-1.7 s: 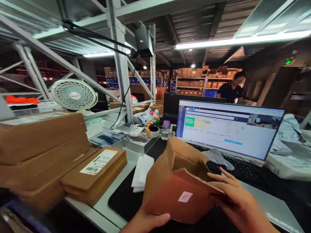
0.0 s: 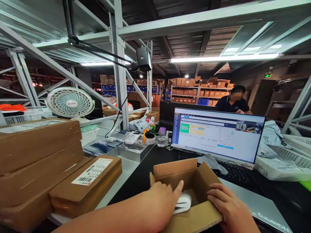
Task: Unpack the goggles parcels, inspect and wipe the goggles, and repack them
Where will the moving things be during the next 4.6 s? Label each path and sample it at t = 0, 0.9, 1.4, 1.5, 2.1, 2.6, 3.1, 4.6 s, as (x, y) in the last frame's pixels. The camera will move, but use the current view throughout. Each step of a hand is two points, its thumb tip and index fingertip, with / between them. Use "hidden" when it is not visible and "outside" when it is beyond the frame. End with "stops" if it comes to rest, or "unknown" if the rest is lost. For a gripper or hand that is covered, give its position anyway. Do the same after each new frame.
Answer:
open brown cardboard box: (190, 197) (169, 171) (157, 154) stops
folded white foam sheet: (182, 203) (166, 177) (155, 157) stops
printed goggles box sleeve: (260, 207) (260, 207) (242, 196) (240, 191) (218, 184) (205, 175) (216, 186) (212, 198)
right hand: (222, 211)/(207, 200) (187, 194)/(181, 180) (257, 225)/(241, 178) (250, 218)/(241, 174) (224, 204)/(221, 179) (245, 228)/(220, 177) (236, 216)/(221, 186) (227, 198)/(225, 201)

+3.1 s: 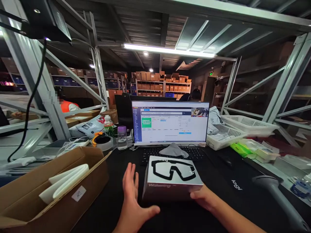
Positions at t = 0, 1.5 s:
printed goggles box sleeve: (173, 179) (170, 194)
left hand: (157, 203)/(135, 169) (162, 220)/(155, 177)
right hand: (192, 199)/(182, 173) (187, 183)/(186, 185)

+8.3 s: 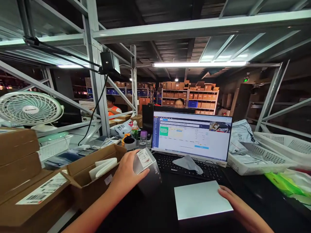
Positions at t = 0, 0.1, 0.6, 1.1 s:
silver and red inner box tray: (203, 204) (202, 204) (203, 206) (189, 219)
left hand: (145, 168)/(139, 151) (146, 169)/(140, 153) (150, 173)/(145, 156) (149, 175)/(148, 155)
right hand: (219, 186)/(213, 187) (218, 186)/(213, 185) (218, 187)/(217, 181) (201, 226)/(201, 179)

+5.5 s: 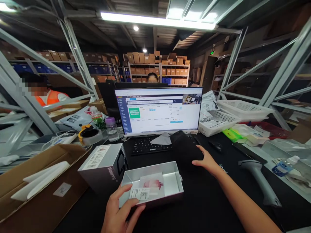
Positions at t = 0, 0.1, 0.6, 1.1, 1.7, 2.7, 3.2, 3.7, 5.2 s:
silver and red inner box tray: (153, 184) (154, 171) (161, 152) (165, 152) stops
black goggles case: (186, 149) (195, 147) (185, 157) (162, 170) (151, 190) (140, 183) (141, 174) (143, 173) (163, 183)
gray fabric pouch: hidden hidden hidden hidden hidden hidden (141, 165) (148, 166) (167, 160)
small white paper label: (139, 194) (142, 179) hidden hidden hidden hidden hidden hidden hidden
left hand: (138, 202)/(138, 200) (144, 183)/(143, 182) (164, 162)/(163, 156) (152, 172)/(154, 158) (152, 206)/(147, 172) (128, 164)/(142, 167) (133, 164)/(141, 162) (149, 187)/(149, 170) unknown
right hand: (193, 161)/(192, 147) (204, 154)/(198, 147) (203, 165)/(190, 163) (178, 177)/(175, 172) (158, 167)/(152, 167) (151, 219)/(150, 225) (153, 197)/(140, 190) (154, 182)/(154, 167) (179, 151)/(175, 152)

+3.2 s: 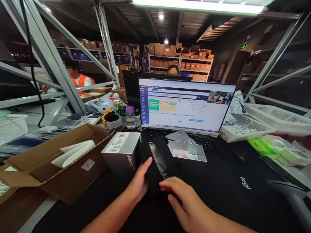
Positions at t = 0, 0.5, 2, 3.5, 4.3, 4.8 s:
black goggles case: (159, 168) (159, 167) (184, 184) stops
gray fabric pouch: (158, 159) (165, 162) (190, 161) (164, 162) hidden hidden
pink-framed goggles: hidden hidden hidden (220, 148) (196, 154) (182, 151)
left hand: (152, 157)/(158, 155) (167, 185)/(165, 165) unknown
right hand: (172, 198)/(159, 186) (170, 179)/(172, 165) (207, 155)/(201, 155) (237, 145)/(234, 141) (217, 149)/(214, 146) (211, 156)/(203, 156)

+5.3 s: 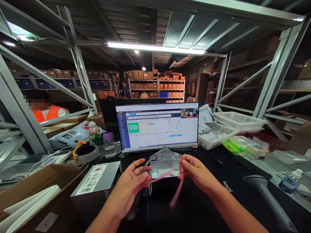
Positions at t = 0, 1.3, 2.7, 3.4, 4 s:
pink-framed goggles: (164, 176) (168, 182) (148, 163) (160, 163) (164, 171)
gray cleaning cloth: (164, 155) (164, 155) (189, 142) (153, 180) (163, 173)
left hand: (150, 172)/(143, 159) (153, 193)/(160, 188) (143, 175)/(143, 175) (154, 191)/(152, 181) (156, 189)/(159, 182)
right hand: (182, 159)/(180, 164) (185, 174)/(177, 170) (186, 140)/(186, 144) (150, 190)/(151, 189) (164, 170)/(169, 170)

